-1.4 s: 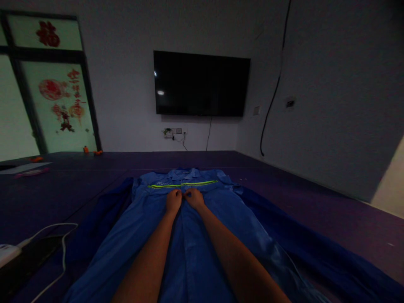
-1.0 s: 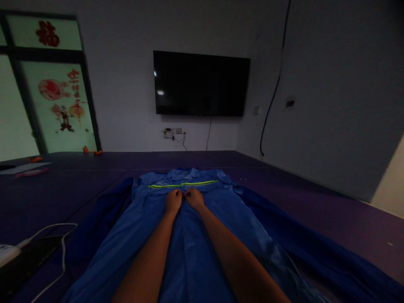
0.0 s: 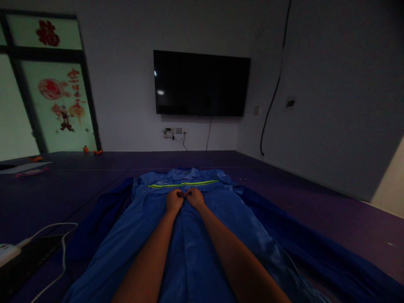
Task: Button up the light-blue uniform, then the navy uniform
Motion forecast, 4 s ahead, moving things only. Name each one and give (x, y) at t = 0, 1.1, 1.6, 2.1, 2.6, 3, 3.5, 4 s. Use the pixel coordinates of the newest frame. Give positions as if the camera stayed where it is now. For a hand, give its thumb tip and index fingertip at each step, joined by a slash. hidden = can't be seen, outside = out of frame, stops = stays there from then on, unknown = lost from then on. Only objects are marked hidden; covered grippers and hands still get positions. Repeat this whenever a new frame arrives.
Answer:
light-blue uniform shirt with yellow stripe: (188, 223) (189, 223) (188, 224) (188, 224) (188, 223) (188, 225) (189, 230) (187, 234)
left hand: (181, 198)/(184, 194) (181, 199)/(184, 194) (181, 199)/(184, 194) (181, 199)/(184, 194) (181, 198)/(184, 195) (180, 198)/(184, 195) (179, 211)/(186, 202) (180, 215)/(184, 207)
right hand: (187, 195)/(185, 195) (189, 196)/(184, 196) (187, 197)/(184, 196) (185, 197)/(185, 196) (186, 196)/(184, 196) (187, 197)/(184, 195) (187, 212)/(184, 203) (188, 217)/(185, 209)

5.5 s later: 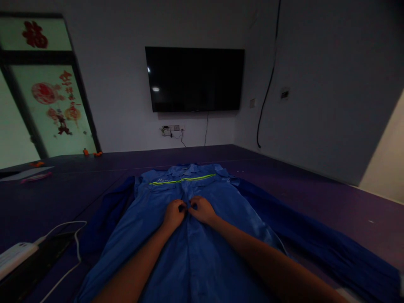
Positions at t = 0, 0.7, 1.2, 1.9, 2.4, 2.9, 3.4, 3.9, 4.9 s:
right hand: (189, 210)/(191, 212) (190, 206)/(190, 208) (190, 206)/(189, 206) (191, 204)/(190, 204) (191, 202)/(190, 208) (191, 208)/(187, 207) (189, 210)/(187, 209) stops

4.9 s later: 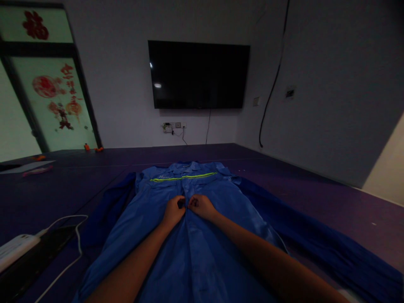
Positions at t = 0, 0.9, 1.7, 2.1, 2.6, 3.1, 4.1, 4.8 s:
left hand: (183, 208)/(187, 200) (183, 205)/(185, 199) (183, 206)/(185, 200) (182, 206)/(185, 200) (182, 207)/(187, 204) (182, 208)/(185, 210) stops

